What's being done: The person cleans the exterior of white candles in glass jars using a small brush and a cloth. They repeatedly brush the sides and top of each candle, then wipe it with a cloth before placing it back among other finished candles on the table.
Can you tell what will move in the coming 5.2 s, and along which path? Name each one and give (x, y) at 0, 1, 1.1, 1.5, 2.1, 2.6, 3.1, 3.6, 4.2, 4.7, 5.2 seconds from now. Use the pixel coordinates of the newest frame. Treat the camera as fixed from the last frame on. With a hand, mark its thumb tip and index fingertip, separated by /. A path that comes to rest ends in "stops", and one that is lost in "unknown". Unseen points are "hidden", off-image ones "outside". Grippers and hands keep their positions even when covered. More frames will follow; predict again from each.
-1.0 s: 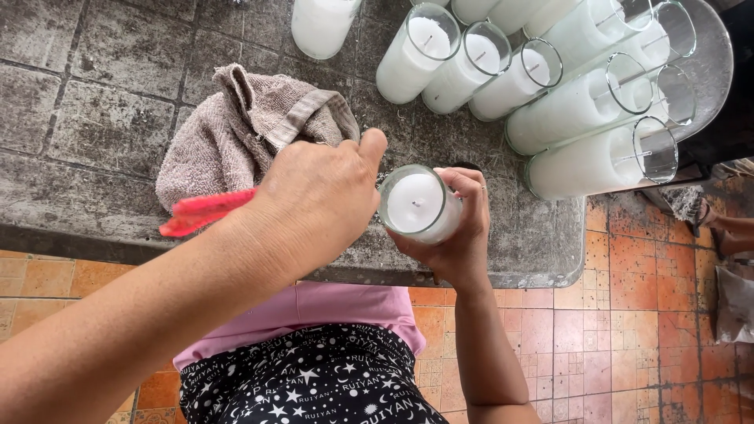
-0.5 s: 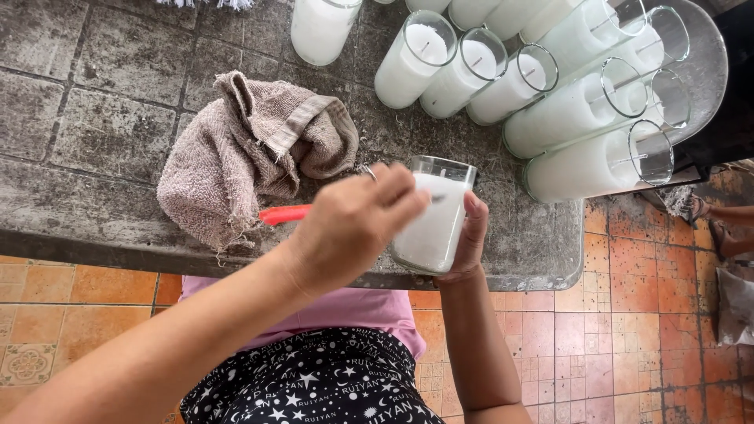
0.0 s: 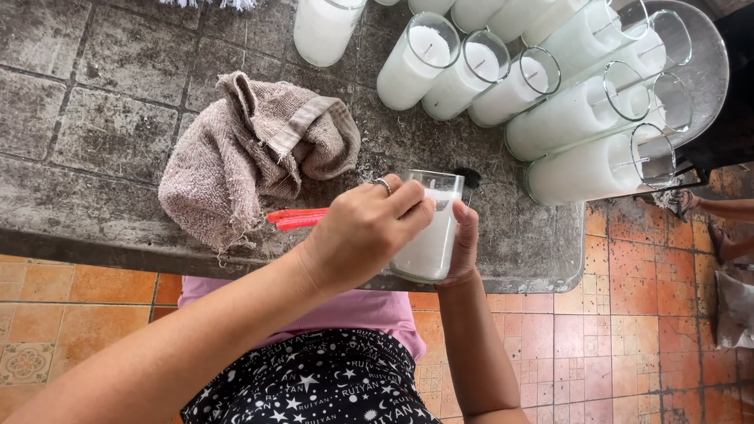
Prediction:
white candle in glass jar: (428, 228) (508, 170) (527, 168) (484, 196) (434, 184) (432, 175) (431, 165) (440, 157) (458, 161) (458, 189) (446, 175)
red-handled cutter: (320, 216) (367, 220) stops
small wooden-handled brush: (467, 179) (419, 278) (431, 238) (359, 237) (360, 194) (333, 202) (373, 212) (384, 195) (331, 173) (409, 210) (393, 193)
left hand: (420, 204)/(417, 213) (431, 260)/(438, 257) (425, 260)/(433, 256) (357, 228)/(382, 234) (368, 189)/(379, 187) (336, 188)/(349, 200) (391, 213)/(383, 217) (399, 193)/(389, 199) (355, 153)/(352, 170) (411, 203)/(422, 208) (396, 185)/(379, 191)
right hand: (455, 204)/(411, 194) (545, 184)/(474, 136) (557, 189)/(504, 131) (436, 211)/(487, 152) (405, 194)/(441, 145) (419, 171)/(441, 135) (430, 177)/(435, 127) (449, 172)/(442, 119) (439, 187)/(465, 121) (425, 230)/(446, 167) (428, 204)/(454, 148)

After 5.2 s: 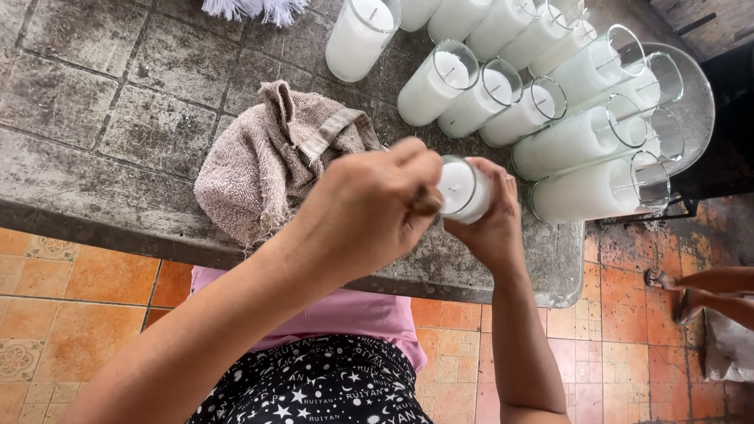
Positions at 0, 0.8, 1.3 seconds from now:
white candle in glass jar: (463, 190) (471, 184) (535, 210)
small wooden-handled brush: (426, 200) (373, 180) (436, 235)
left hand: (431, 193)/(417, 197) (397, 179)/(398, 182) (379, 213)/(396, 201)
right hand: (444, 216)/(472, 166) (449, 169)/(488, 168) (495, 208)/(575, 170)

